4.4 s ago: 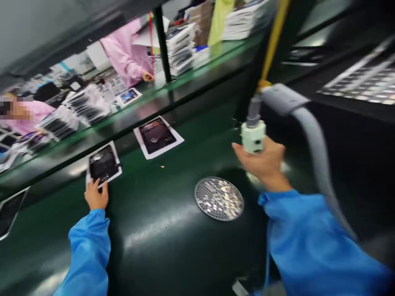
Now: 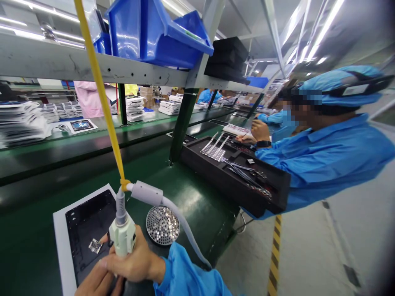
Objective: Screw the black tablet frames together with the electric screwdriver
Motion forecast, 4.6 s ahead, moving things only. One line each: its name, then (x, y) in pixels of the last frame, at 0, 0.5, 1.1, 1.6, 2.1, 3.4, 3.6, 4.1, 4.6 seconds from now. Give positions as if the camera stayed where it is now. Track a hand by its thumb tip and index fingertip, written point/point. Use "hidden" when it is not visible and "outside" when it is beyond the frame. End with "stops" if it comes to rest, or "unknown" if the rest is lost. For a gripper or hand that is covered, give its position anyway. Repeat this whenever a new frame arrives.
white electric screwdriver: (123, 235) (126, 234) (180, 190) (171, 190) (168, 190) (161, 191) (161, 190) (159, 191) (165, 193)
black tablet frame on white sheet: hidden hidden (103, 233) (103, 236) (103, 238) (101, 241) (101, 241) (101, 241) (101, 238)
right hand: (87, 282)/(101, 246) (92, 274)/(109, 253) (157, 201)/(161, 194) (152, 200)/(154, 193) (150, 201)/(152, 196) (147, 202)/(148, 197) (147, 201)/(148, 198) (146, 202)/(147, 197) (149, 203)/(150, 195)

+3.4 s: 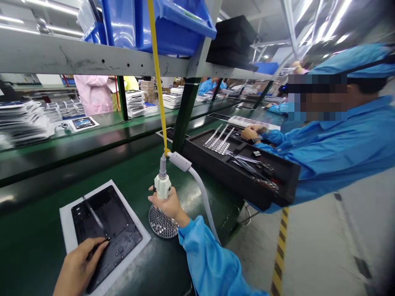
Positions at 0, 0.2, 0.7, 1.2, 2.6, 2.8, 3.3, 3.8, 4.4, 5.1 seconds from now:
white electric screwdriver: (162, 186) (162, 185) (161, 186) (166, 187) (156, 192) (141, 202) (139, 199) (149, 203) (144, 206) (126, 218)
black tablet frame on white sheet: (106, 234) (106, 234) (106, 234) (106, 231) (109, 222) (108, 223) (110, 222) (96, 253) (102, 236) (100, 229)
small circuit board with flex cable: (106, 239) (106, 239) (106, 236) (107, 239) (121, 247) (121, 247) (122, 247) (116, 260) (116, 260) hidden
left hand: (108, 246)/(106, 242) (106, 247)/(107, 241) (106, 246)/(106, 238) (108, 241)/(107, 241) (117, 257)/(122, 251) (117, 256)/(122, 245) (119, 257)/(125, 246) (34, 189)/(74, 213) (109, 256)/(108, 254) (117, 265)/(127, 252)
right hand: (148, 196)/(149, 192) (148, 196)/(150, 193) (148, 197)/(149, 192) (151, 198)/(152, 190) (134, 206)/(136, 194) (118, 220)/(120, 206) (115, 223)/(118, 193) (150, 217)/(131, 201) (118, 230)/(123, 215) (102, 243)/(108, 232)

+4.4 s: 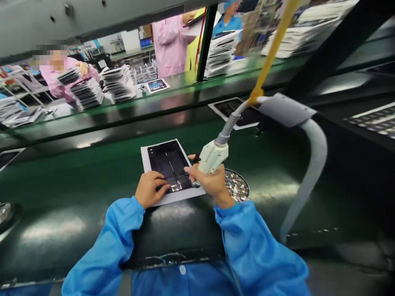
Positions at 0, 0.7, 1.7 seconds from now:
white electric screwdriver: (212, 157) (190, 162) (186, 167)
left hand: (170, 182)/(168, 182) (173, 191)/(181, 189) (173, 193)/(181, 188)
right hand: (184, 165)/(188, 158) (169, 170)/(173, 166) (166, 175)/(170, 170)

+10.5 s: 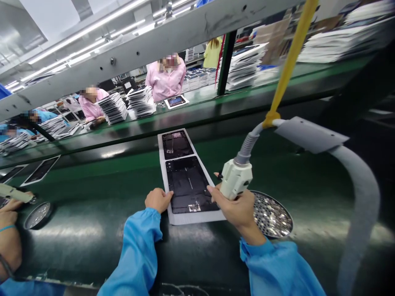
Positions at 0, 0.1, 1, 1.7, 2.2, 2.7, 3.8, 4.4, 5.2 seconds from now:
white electric screwdriver: (236, 178) (236, 178) (213, 186) (206, 189) (208, 182) (209, 175) (260, 169) (261, 169) (254, 171)
black tablet frame on white sheet: hidden hidden (133, 150) (127, 156) stops
black tablet frame on white sheet: (177, 145) (177, 145) (177, 145) (177, 145) (200, 144) (242, 143) (202, 182) (243, 181) (269, 176)
small circuit board with flex cable: (169, 151) (169, 151) (169, 151) (169, 151) (169, 151) (169, 151) (169, 151) (191, 192) (206, 187)
left hand: (172, 192)/(166, 201) (169, 194)/(164, 203) (121, 162)/(116, 160) (156, 180)/(159, 178) unknown
right hand: (209, 186)/(217, 197) (209, 186)/(216, 196) (196, 191)/(203, 200) (188, 195)/(198, 203) (181, 183)/(180, 177) (198, 184)/(198, 184) (274, 175)/(233, 171) (279, 175)/(238, 169) (270, 176)/(236, 172)

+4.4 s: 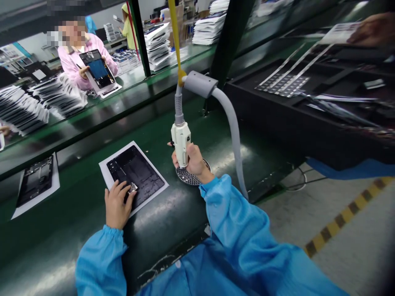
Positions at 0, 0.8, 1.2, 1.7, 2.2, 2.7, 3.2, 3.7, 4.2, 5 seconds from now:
white electric screwdriver: (181, 141) (178, 145) (178, 145) (178, 145) (181, 145) (184, 145) (185, 145) (156, 158) (153, 167) (154, 168)
black tablet frame on white sheet: (134, 174) (125, 176) (127, 175) (129, 175) (126, 177) (126, 180) (118, 183) (110, 188) stops
small circuit board with flex cable: (133, 187) (137, 180) (138, 185) (140, 187) (140, 187) (143, 194) (138, 198) (132, 201) (128, 204) hidden
left hand: (133, 191)/(132, 187) (142, 185)/(138, 180) (142, 188)/(138, 184) (143, 189)/(140, 185) (144, 192)/(143, 187) (149, 199)/(149, 194) (149, 202)/(152, 197) (148, 201)/(154, 194) stops
right hand: (190, 143)/(169, 147) (186, 146)/(168, 149) (186, 147)/(169, 151) (187, 147)/(169, 151) (188, 149)/(171, 152) (192, 150)/(171, 150) (174, 163)/(173, 153) (137, 178)/(142, 174) (135, 185)/(141, 185) (136, 190)/(136, 177)

